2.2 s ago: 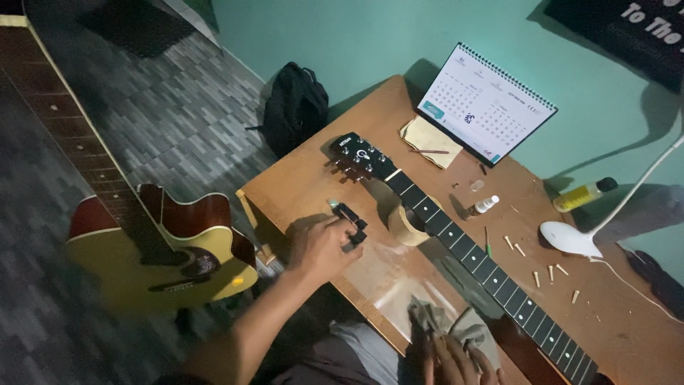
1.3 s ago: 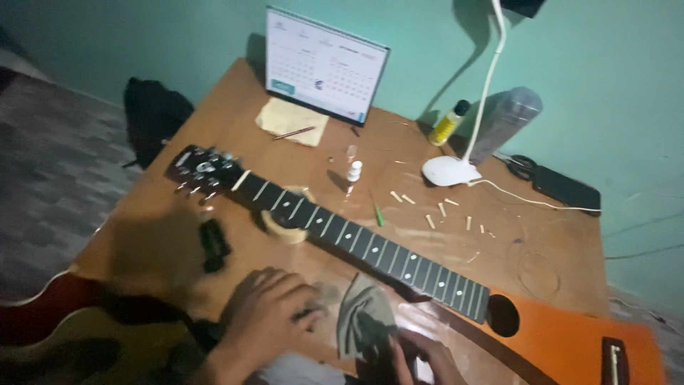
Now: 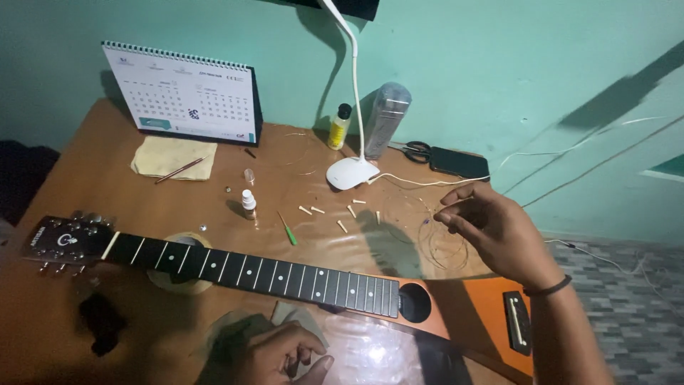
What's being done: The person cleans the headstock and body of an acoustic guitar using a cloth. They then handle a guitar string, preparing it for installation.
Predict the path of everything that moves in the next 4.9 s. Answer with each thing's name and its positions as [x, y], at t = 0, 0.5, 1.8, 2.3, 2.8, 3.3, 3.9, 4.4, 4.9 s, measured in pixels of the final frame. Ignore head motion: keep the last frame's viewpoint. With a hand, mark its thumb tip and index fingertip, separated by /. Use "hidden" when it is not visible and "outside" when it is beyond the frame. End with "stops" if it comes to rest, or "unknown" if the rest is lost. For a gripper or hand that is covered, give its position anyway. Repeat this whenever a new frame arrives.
coiled guitar string: [445, 237] [395, 287] outside outside outside outside outside outside outside
left hand: [330, 358]/[320, 360] [364, 348]/[331, 270] outside outside outside outside outside outside outside
right hand: [443, 217]/[444, 210] [430, 302]/[436, 293] outside outside outside outside outside outside outside

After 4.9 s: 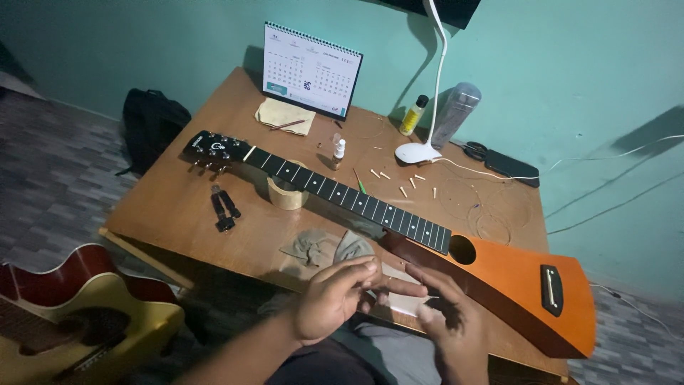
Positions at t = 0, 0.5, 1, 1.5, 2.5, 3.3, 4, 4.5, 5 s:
coiled guitar string: [398, 289] [396, 288] [396, 283] [387, 277] [415, 271] [419, 272] [422, 285] [417, 291] [422, 287]
left hand: [371, 265]/[362, 285] [369, 266]/[358, 288] [352, 264]/[369, 285] [320, 226]/[322, 258] [305, 210]/[328, 221] [311, 236]/[330, 205] [338, 246]/[351, 218] [357, 251]/[368, 238] [328, 247]/[344, 229]
right hand: [418, 306]/[407, 272] [418, 289]/[403, 282] [422, 294]/[410, 301] [430, 286]/[423, 271] [474, 283]/[466, 285] [466, 287]/[459, 285] [474, 309]/[470, 314] [470, 313]/[467, 328] [476, 286]/[470, 296]

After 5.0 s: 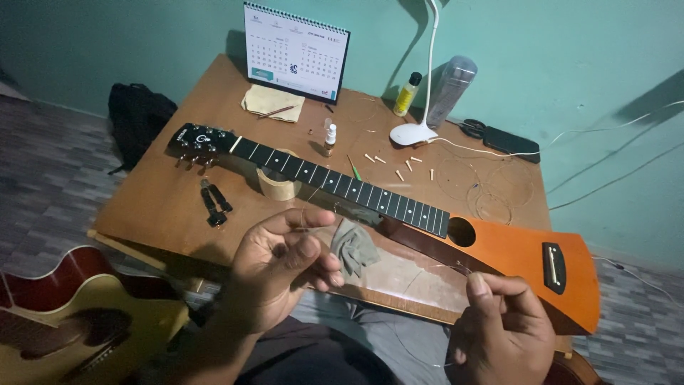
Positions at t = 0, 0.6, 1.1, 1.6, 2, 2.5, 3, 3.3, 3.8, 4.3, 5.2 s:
coiled guitar string: [415, 280] [412, 284] [401, 288] [400, 275] [404, 272] [404, 274] [394, 282] [392, 280] [392, 270] [392, 278] [390, 279]
left hand: [312, 245]/[331, 223] [389, 314]/[405, 299] [389, 287]/[373, 289] [387, 303]/[399, 262] [395, 319]/[406, 262] [388, 289]/[394, 266] [380, 277]/[366, 257] [359, 266]/[361, 248] [337, 247]/[340, 252] [384, 288]/[376, 280] [350, 278]/[386, 294]
right hand: [473, 276]/[466, 286] [456, 266]/[450, 275] [417, 281]/[412, 285] [420, 273]/[411, 284] [419, 277]/[412, 283] [426, 278]/[417, 289] [420, 283]/[413, 297] [421, 283]/[418, 299] [436, 265]/[430, 275] [414, 271]/[406, 282] [416, 277]/[413, 289]

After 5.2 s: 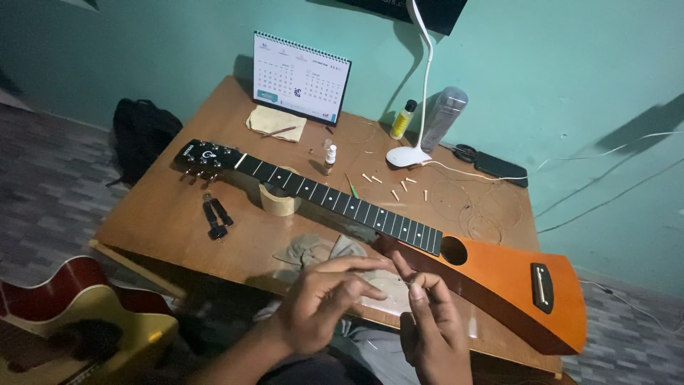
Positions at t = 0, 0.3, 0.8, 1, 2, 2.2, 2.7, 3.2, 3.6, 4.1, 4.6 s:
coiled guitar string: [389, 287] [389, 287] [392, 287] [393, 287] [376, 307] [376, 307] [371, 306] [373, 299] [381, 283] [383, 288] [388, 286]
left hand: [354, 281]/[385, 301] [375, 290]/[364, 309] [369, 297]/[393, 260] [366, 300]/[394, 261] [388, 286]/[390, 302] [384, 291]/[384, 295] [375, 283]/[375, 285] [368, 270]/[366, 276] [327, 241]/[329, 252] [365, 289]/[365, 291] [371, 286]/[377, 268]
right hand: [413, 286]/[409, 298] [407, 291]/[402, 304] [410, 286]/[404, 296] [408, 285]/[403, 295] [385, 306]/[387, 317] [385, 307]/[383, 313] [382, 302]/[375, 317] [386, 300]/[376, 307] [422, 278]/[412, 289] [408, 279]/[398, 290] [410, 283]/[397, 290]

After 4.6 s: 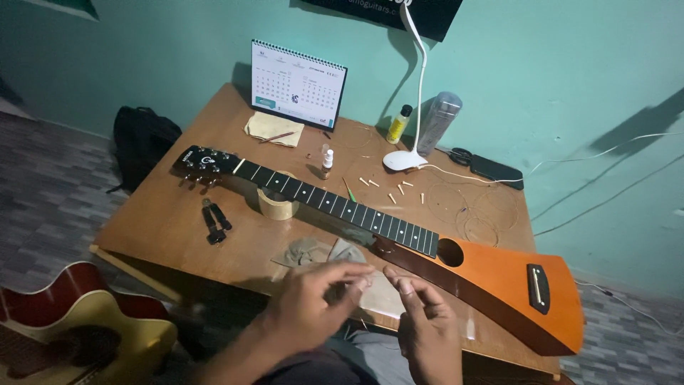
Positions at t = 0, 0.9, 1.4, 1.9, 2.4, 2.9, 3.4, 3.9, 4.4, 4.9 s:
coiled guitar string: [383, 287] [360, 307] [353, 310] [369, 289] [361, 267] [368, 300] [370, 315] [374, 320] stops
left hand: [365, 286]/[371, 269] [378, 281]/[390, 291] [365, 299]/[372, 282] [342, 243]/[336, 224] [296, 217]/[278, 203] [350, 282]/[348, 266] [379, 316]/[378, 285] [380, 298]/[366, 290] [377, 301]/[365, 302] [377, 308]/[375, 300]
right hand: [404, 284]/[392, 291] [370, 306]/[362, 310] [349, 322]/[348, 332] [402, 296]/[392, 299] [421, 282]/[414, 297] [390, 303]/[387, 311] [376, 297]/[374, 302] [379, 303]/[371, 305] stops

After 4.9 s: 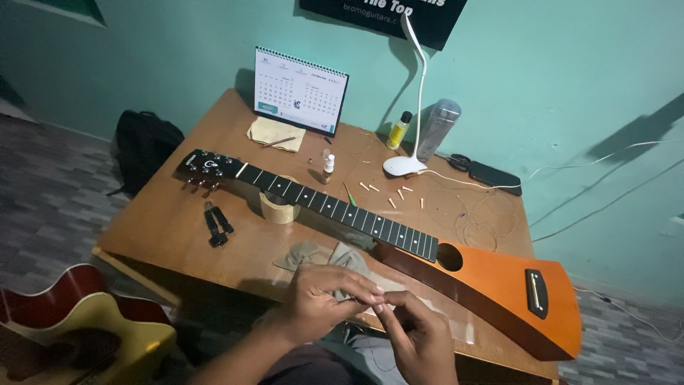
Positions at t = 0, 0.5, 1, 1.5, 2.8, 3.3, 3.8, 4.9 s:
coiled guitar string: [376, 323] [376, 321] [378, 322] [373, 321] [380, 316] [383, 315] [384, 305] [388, 304]
left hand: [380, 309]/[378, 300] [330, 311]/[393, 299] [357, 326]/[389, 308] [368, 333]/[386, 303] [369, 298]/[378, 300] [355, 269]/[358, 268] [360, 272]/[359, 274] [369, 293]/[332, 288]
right hand: [378, 307]/[374, 308] [378, 313]/[376, 315] [380, 316]/[375, 313] [378, 314]/[382, 329] [382, 299]/[366, 293] [414, 290]/[400, 284] [408, 288]/[398, 283] [417, 290]/[415, 280]

